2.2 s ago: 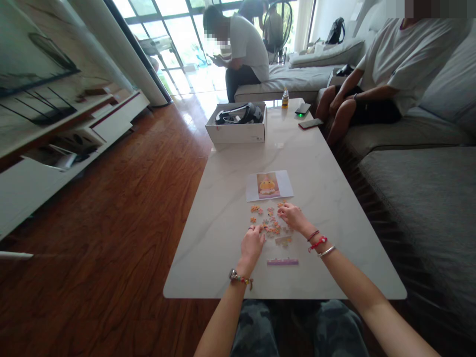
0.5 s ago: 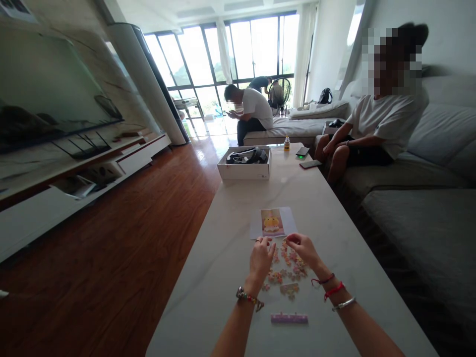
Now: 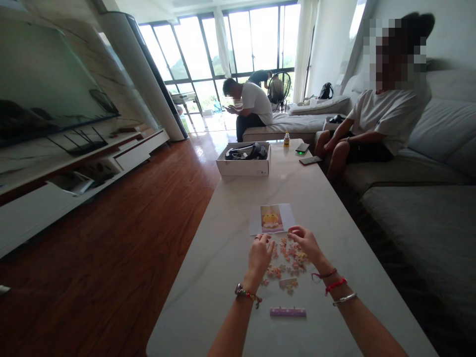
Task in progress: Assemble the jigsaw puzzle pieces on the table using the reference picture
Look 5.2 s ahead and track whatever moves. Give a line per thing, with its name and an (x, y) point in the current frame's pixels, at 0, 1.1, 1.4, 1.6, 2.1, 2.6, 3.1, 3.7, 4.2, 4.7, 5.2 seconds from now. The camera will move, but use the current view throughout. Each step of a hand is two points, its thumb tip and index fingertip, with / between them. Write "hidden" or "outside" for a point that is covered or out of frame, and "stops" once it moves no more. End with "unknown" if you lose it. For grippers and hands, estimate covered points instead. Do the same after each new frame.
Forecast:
small pink jigsaw piece: (270, 237) hidden hidden (270, 253) (291, 243) (285, 240) (280, 245) (293, 254) hidden hidden hidden
small pink jigsaw piece: (288, 233) (309, 270) hidden hidden hidden hidden hidden hidden hidden hidden hidden
small pink jigsaw piece: hidden hidden (287, 255) (274, 250) (296, 244) (308, 273) (307, 277) hidden hidden hidden hidden
left hand: (272, 242)/(272, 240) (269, 259)/(268, 256) (268, 257)/(269, 255) (269, 253)/(270, 253) (291, 248)/(290, 245) (284, 241)/(285, 240) (278, 248)/(279, 247) (292, 258)/(294, 257) (310, 272)/(309, 263) (270, 273)/(271, 267) (271, 270)/(274, 268)
right hand: (289, 235)/(289, 232) (312, 276)/(309, 275) (291, 258)/(288, 257) (276, 254)/(273, 248) (298, 246)/(297, 245) (313, 280)/(309, 276) (313, 281)/(309, 282) (305, 264)/(307, 265) (317, 271)/(317, 271) (286, 270)/(282, 267) (291, 263)/(286, 263)

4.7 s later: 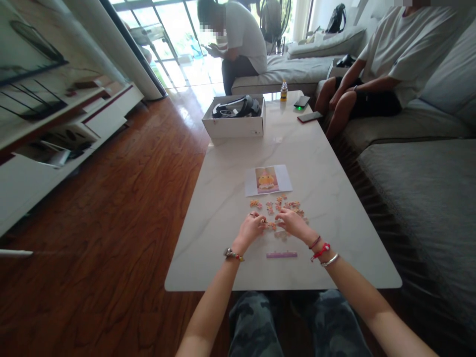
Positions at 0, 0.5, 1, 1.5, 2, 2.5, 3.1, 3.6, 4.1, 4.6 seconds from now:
left hand: (265, 228)/(265, 223) (265, 225)/(268, 224) (263, 215)/(264, 216) (261, 214)/(263, 209) (287, 221)/(292, 220) (287, 218)/(292, 213) (284, 220)/(287, 220) (269, 215)/(274, 208) (254, 229)/(258, 218) (252, 233)/(256, 221)
right hand: (279, 225)/(276, 222) (284, 219)/(280, 218) (291, 218)/(287, 218) (292, 218)/(290, 218) (293, 215)/(292, 214) (297, 213)/(296, 216) (303, 211)/(301, 210) (298, 203)/(295, 204) (290, 213)/(286, 212) (265, 220)/(261, 220)

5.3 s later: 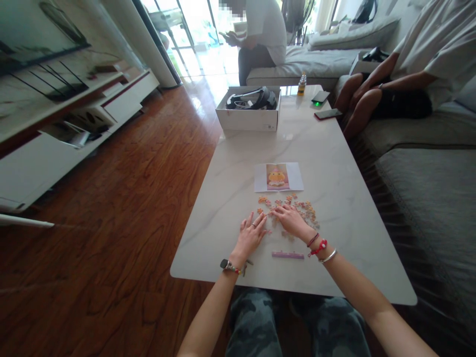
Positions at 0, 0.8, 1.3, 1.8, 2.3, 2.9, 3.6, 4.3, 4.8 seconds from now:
left hand: (265, 232)/(268, 218) (268, 241)/(274, 229) (275, 229)/(280, 218) (274, 230)/(280, 220) (282, 231)/(289, 219) (290, 226)/(297, 215) (292, 229)/(300, 222) (275, 223)/(279, 210) (266, 218)/(266, 207)
right hand: (280, 220)/(271, 215) (294, 218)/(285, 216) (285, 225)/(285, 223) (285, 221)/(286, 221) (300, 225)/(293, 222) (302, 219)/(300, 217) (307, 221)/(304, 216) (304, 213)/(301, 214) (306, 213)/(307, 214)

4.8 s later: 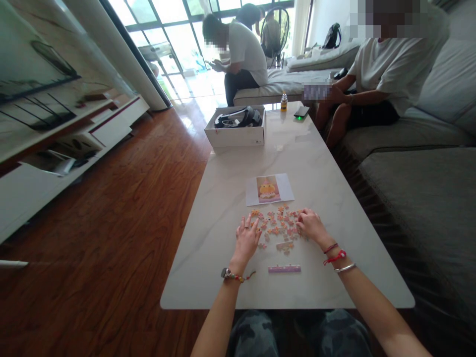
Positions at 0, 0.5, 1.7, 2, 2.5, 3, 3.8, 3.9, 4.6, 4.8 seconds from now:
small orange-pink jigsaw piece: hidden hidden (260, 211) (264, 209) (277, 199) (277, 211) (322, 238) (320, 239) hidden hidden
small pink jigsaw piece: hidden hidden hidden hidden hidden (274, 213) (260, 229) (260, 230) (267, 235) (268, 237)
left hand: (260, 233)/(259, 220) (258, 226)/(261, 216) (255, 220)/(257, 219) (254, 216)/(255, 213) (253, 221)/(255, 210) (278, 214)/(277, 215) (261, 231)/(261, 231) (261, 232)/(261, 232) (267, 239)/(268, 238) (268, 240)/(270, 239)
right hand: (299, 223)/(300, 223) (269, 216)/(266, 216) (264, 216)/(262, 215) (265, 216)/(264, 214) (276, 206)/(275, 201) (277, 213)/(276, 209) (323, 237)/(322, 240) (322, 238)/(321, 240) (311, 232)/(312, 232) (313, 232)/(311, 231)

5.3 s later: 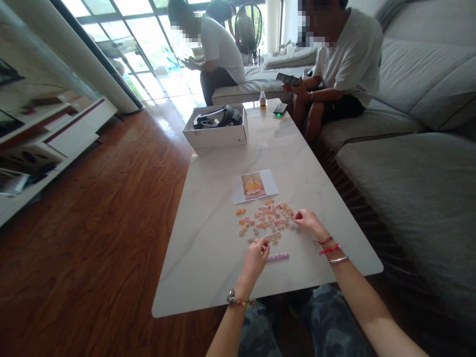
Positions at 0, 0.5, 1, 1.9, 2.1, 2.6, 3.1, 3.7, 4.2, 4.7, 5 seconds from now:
small pink jigsaw piece: (269, 241) (258, 216) (259, 200) (250, 227) (250, 224) (245, 209) (254, 224) hidden hidden hidden hidden
small orange-pink jigsaw piece: (295, 219) (273, 201) (261, 198) (299, 222) (299, 222) hidden hidden hidden hidden hidden hidden
left hand: (268, 246)/(271, 244) (259, 222)/(261, 221) (261, 201)/(262, 200) (250, 231)/(252, 226) (250, 227)/(252, 224) (246, 210)/(246, 207) (255, 229)/(256, 225) (261, 240)/(264, 240) (250, 239)/(251, 234) (249, 233)/(250, 234) (248, 233)/(249, 231)
right hand: (296, 220)/(294, 220) (276, 204)/(275, 203) (259, 202)/(259, 198) (301, 222)/(299, 221) (302, 221)/(301, 221) (282, 208)/(281, 210) (278, 219)/(277, 219) (282, 226)/(277, 224) (282, 207)/(279, 206) (264, 207)/(262, 206) (261, 206)/(260, 207)

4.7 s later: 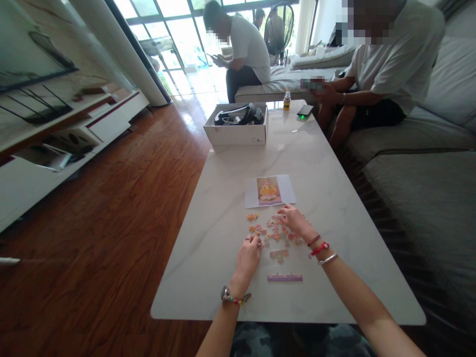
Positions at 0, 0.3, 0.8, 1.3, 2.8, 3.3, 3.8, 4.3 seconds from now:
small pink jigsaw piece: hidden hidden (269, 203) (271, 202) (280, 232) (278, 223) (277, 214) (286, 253)
small orange-pink jigsaw piece: (280, 212) (276, 208) (274, 201) (274, 201) (283, 232) (282, 222) (280, 213) (291, 254)
left hand: (261, 245)/(262, 246) (260, 244)/(261, 242) (271, 208)/(271, 204) (271, 206)/(271, 203) (281, 236)/(278, 240) (281, 224)/(279, 228) (278, 217)/(277, 220) (288, 254)/(287, 259)
right hand: (280, 217)/(278, 216) (277, 216)/(275, 216) (275, 202)/(275, 202) (274, 203)/(274, 202) (284, 235)/(284, 235) (282, 225)/(282, 225) (281, 215)/(280, 215) (292, 254)/(290, 256)

